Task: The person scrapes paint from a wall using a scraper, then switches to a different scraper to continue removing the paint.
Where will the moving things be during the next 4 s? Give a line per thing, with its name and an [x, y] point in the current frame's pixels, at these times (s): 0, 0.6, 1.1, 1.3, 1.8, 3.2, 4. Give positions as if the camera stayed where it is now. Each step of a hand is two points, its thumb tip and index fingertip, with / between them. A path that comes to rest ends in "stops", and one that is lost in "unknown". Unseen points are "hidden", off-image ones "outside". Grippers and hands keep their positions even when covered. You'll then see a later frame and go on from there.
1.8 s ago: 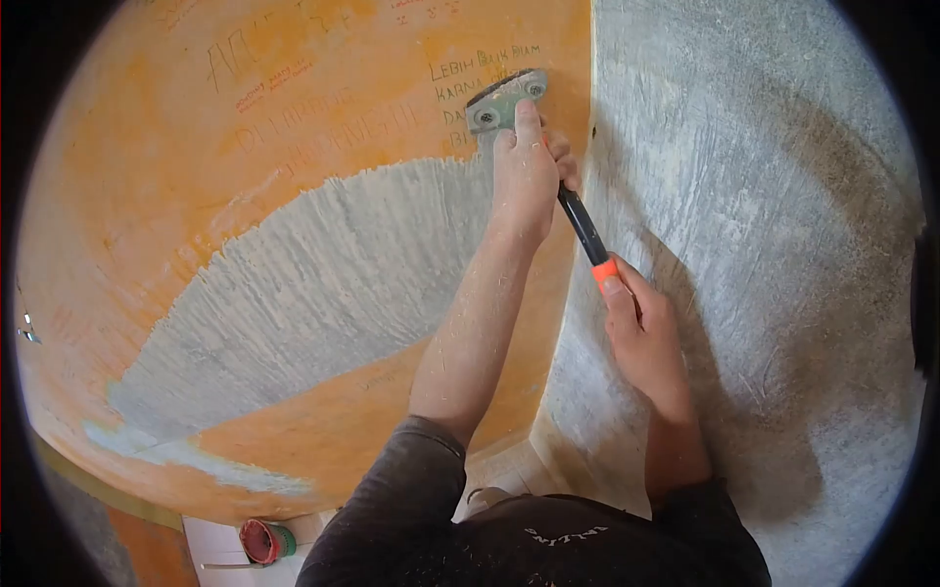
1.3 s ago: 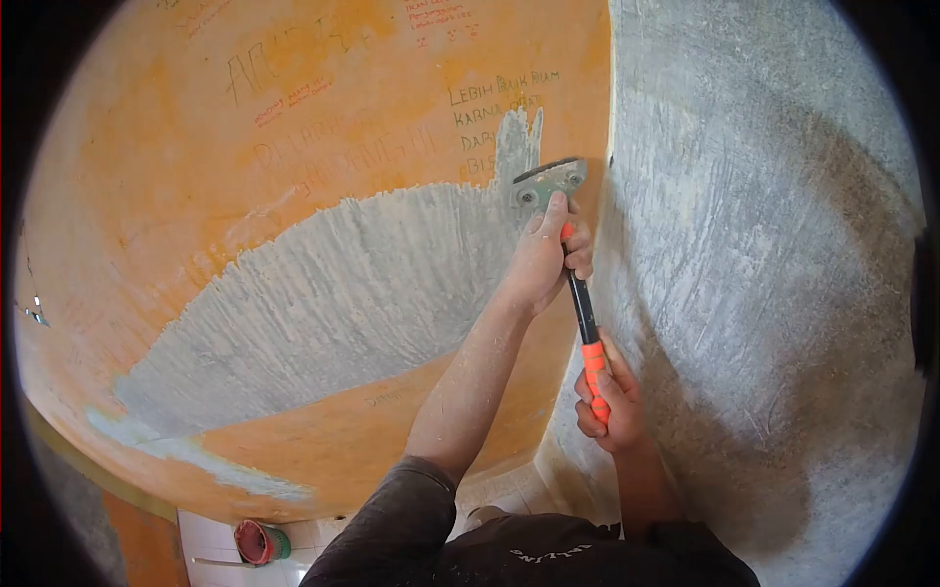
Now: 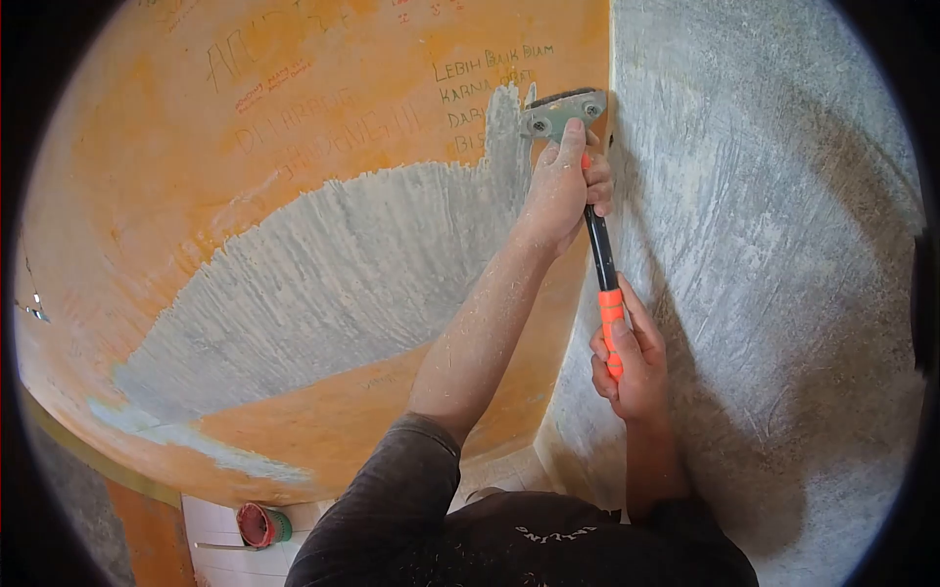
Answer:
paint scraper with orange and black handle: [595, 227] [592, 226] [591, 219] [591, 218] [591, 230] [576, 231] [528, 330]
left hand: [573, 125]/[595, 148] [570, 127]/[589, 150] [570, 112]/[589, 134] [570, 115]/[591, 137] [572, 121]/[591, 148] [553, 122]/[573, 149] [512, 258]/[531, 269]
right hand: [618, 320]/[614, 281] [618, 326]/[613, 287] [617, 316]/[611, 276] [617, 317]/[611, 278] [616, 330]/[610, 289] [603, 324]/[597, 284] [555, 411]/[535, 376]

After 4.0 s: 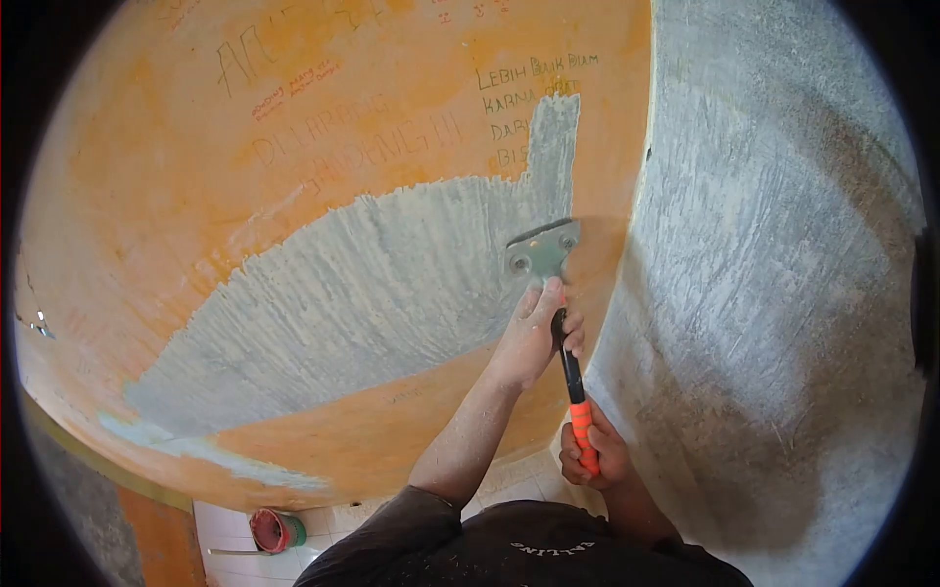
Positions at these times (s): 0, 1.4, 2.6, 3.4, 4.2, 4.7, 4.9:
paint scraper with orange and black handle: [567, 349] [579, 308] [579, 302] [592, 267] [585, 322] [588, 292] [597, 258]
left hand: [554, 277]/[571, 287] [556, 208]/[585, 232] [564, 197]/[586, 219] [575, 152]/[600, 177] [568, 221]/[590, 241] [573, 180]/[591, 205] [580, 140]/[598, 169]
right hand: [593, 428]/[570, 392] [605, 389]/[579, 354] [602, 390]/[582, 353] [616, 361]/[590, 326] [610, 396]/[587, 364] [612, 371]/[588, 339] [622, 345]/[594, 313]

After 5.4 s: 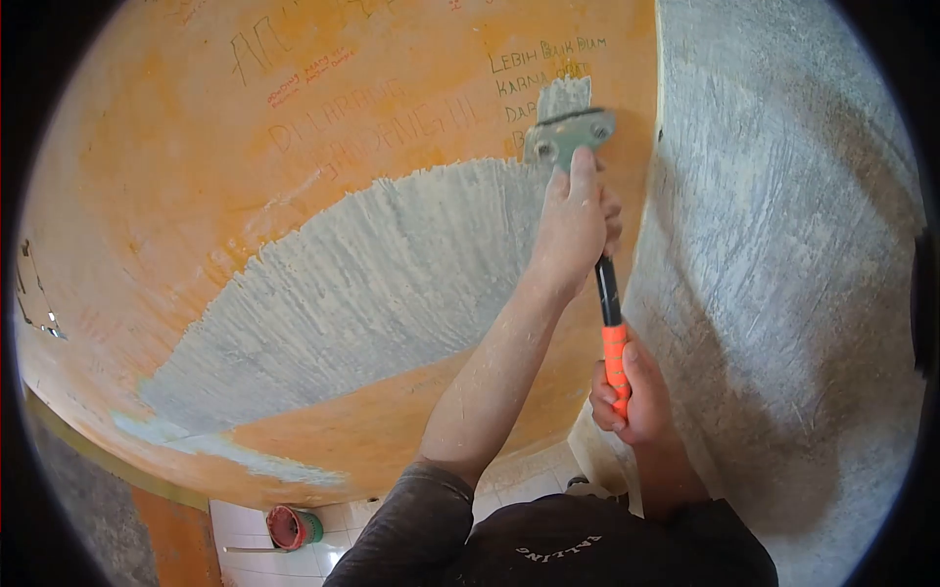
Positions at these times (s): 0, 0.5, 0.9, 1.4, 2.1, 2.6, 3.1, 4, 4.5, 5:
paint scraper with orange and black handle: [604, 264] [584, 294] [584, 290] [590, 297] [599, 261] [610, 225] [585, 304] [600, 254] [601, 283] [574, 304]
left hand: [583, 151]/[601, 177] [565, 186]/[586, 210] [570, 183]/[587, 207] [568, 192]/[586, 215] [582, 145]/[598, 175] [588, 94]/[603, 126] [565, 201]/[582, 221] [580, 124]/[595, 155] [572, 140]/[590, 165] [554, 193]/[567, 213]
right hand: [633, 343]/[601, 317] [609, 372]/[583, 345] [607, 371]/[580, 343] [616, 374]/[589, 348] [626, 346]/[598, 318] [645, 313]/[605, 294] [610, 381]/[582, 359] [632, 337]/[597, 315] [639, 358]/[599, 341] [608, 382]/[579, 354]

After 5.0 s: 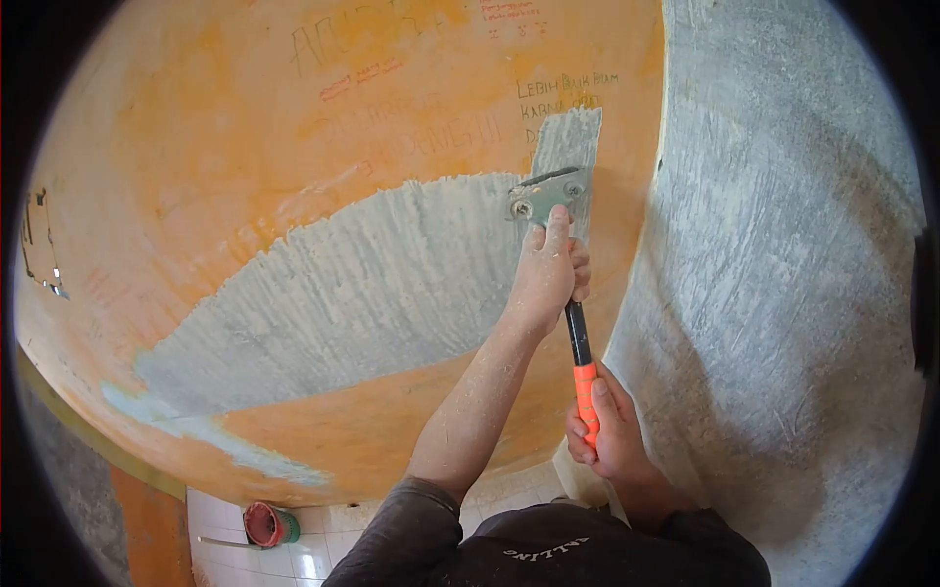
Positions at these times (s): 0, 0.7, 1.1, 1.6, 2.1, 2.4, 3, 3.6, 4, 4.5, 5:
paint scraper with orange and black handle: [574, 308] [610, 230] [581, 319] [578, 294] [599, 245] [563, 319] [582, 235] [577, 308] [599, 236] [587, 283] [586, 263]
left hand: [563, 208]/[573, 227] [593, 97]/[601, 123] [567, 215]/[574, 234] [568, 188]/[574, 209] [587, 113]/[592, 137] [549, 215]/[558, 235] [579, 120]/[580, 147] [565, 202]/[571, 225] [591, 118]/[593, 137] [575, 163]/[581, 187] [580, 149]/[583, 174]
right hand: [601, 380]/[575, 357] [638, 313]/[606, 294] [609, 391]/[583, 364] [603, 371]/[578, 346] [631, 318]/[596, 298] [591, 389]/[565, 364] [605, 306]/[576, 287] [603, 379]/[577, 356] [627, 309]/[596, 286] [615, 359]/[585, 337] [609, 344]/[583, 317]

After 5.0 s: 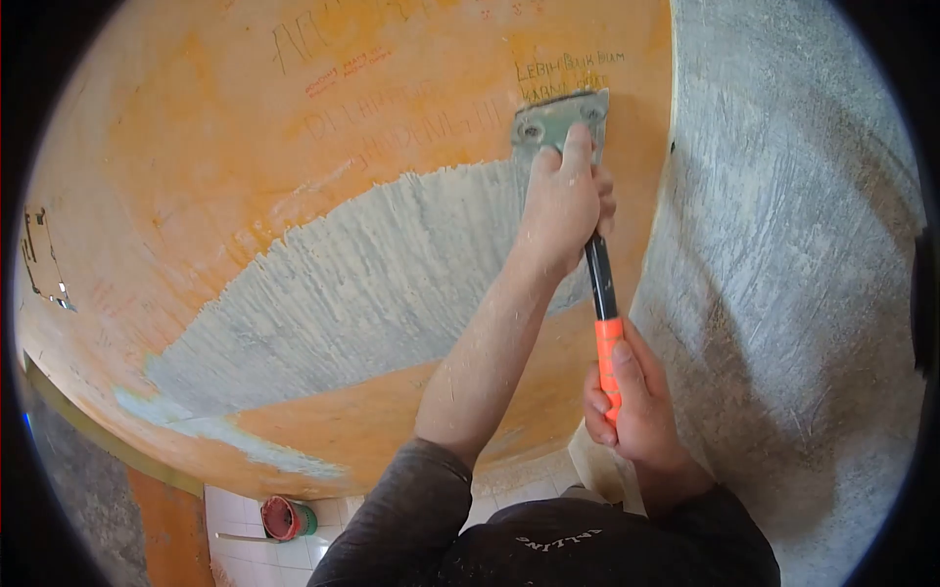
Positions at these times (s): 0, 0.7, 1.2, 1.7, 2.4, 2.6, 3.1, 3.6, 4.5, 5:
paint scraper with orange and black handle: [596, 255] [597, 255] [610, 258] [618, 254] [616, 250] [584, 299] [580, 267] [575, 301] [592, 256] [586, 266]
left hand: [586, 132]/[590, 159] [579, 132]/[590, 158] [593, 134]/[600, 161] [606, 127]/[610, 152] [597, 119]/[605, 145] [571, 190]/[579, 212] [563, 153]/[570, 181] [561, 187]/[569, 215] [572, 122]/[578, 150] [565, 142]/[576, 167]
right hand: [621, 342]/[594, 312] [625, 337]/[593, 310] [642, 341]/[608, 314] [646, 332]/[611, 306] [647, 327]/[610, 303] [611, 375]/[586, 347] [605, 352]/[579, 322] [601, 384]/[581, 352] [616, 342]/[590, 315] [620, 355]/[591, 324]

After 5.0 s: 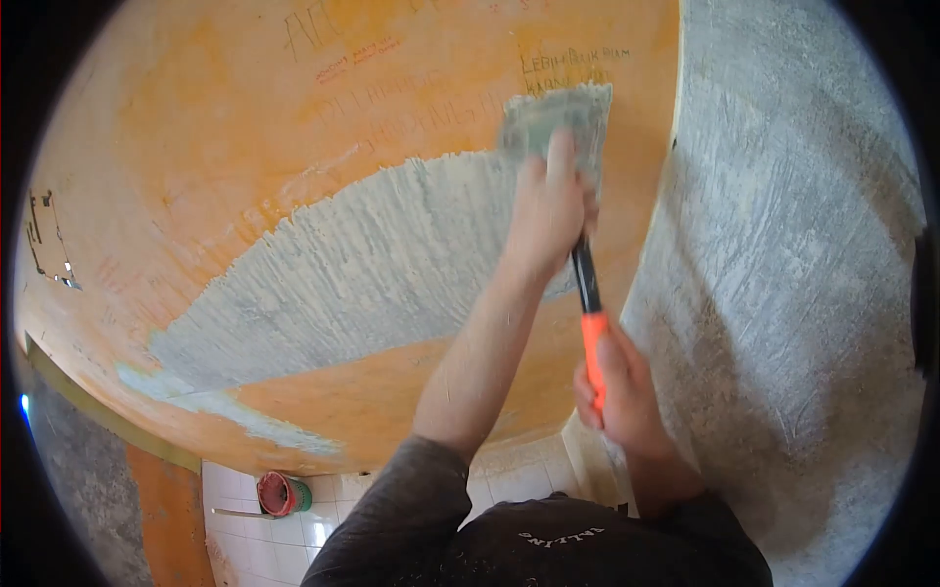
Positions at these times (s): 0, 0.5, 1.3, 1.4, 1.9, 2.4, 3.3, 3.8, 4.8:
paint scraper with orange and black handle: [580, 254] [565, 294] [537, 356] [533, 382] [580, 390] [587, 370] [582, 359] stops
left hand: [565, 135]/[576, 159] [554, 179]/[562, 203] [531, 274]/[535, 299] [521, 315]/[528, 337] [573, 343]/[587, 356] [572, 318]/[589, 342] [566, 310]/[589, 333] [564, 309]/[586, 330] [567, 316]/[588, 336]
right hand: [608, 341]/[583, 311] [588, 374]/[570, 347] [557, 412]/[542, 409] [552, 431]/[540, 431] [574, 444]/[590, 428] [586, 431]/[592, 407] [580, 422]/[590, 397] stops

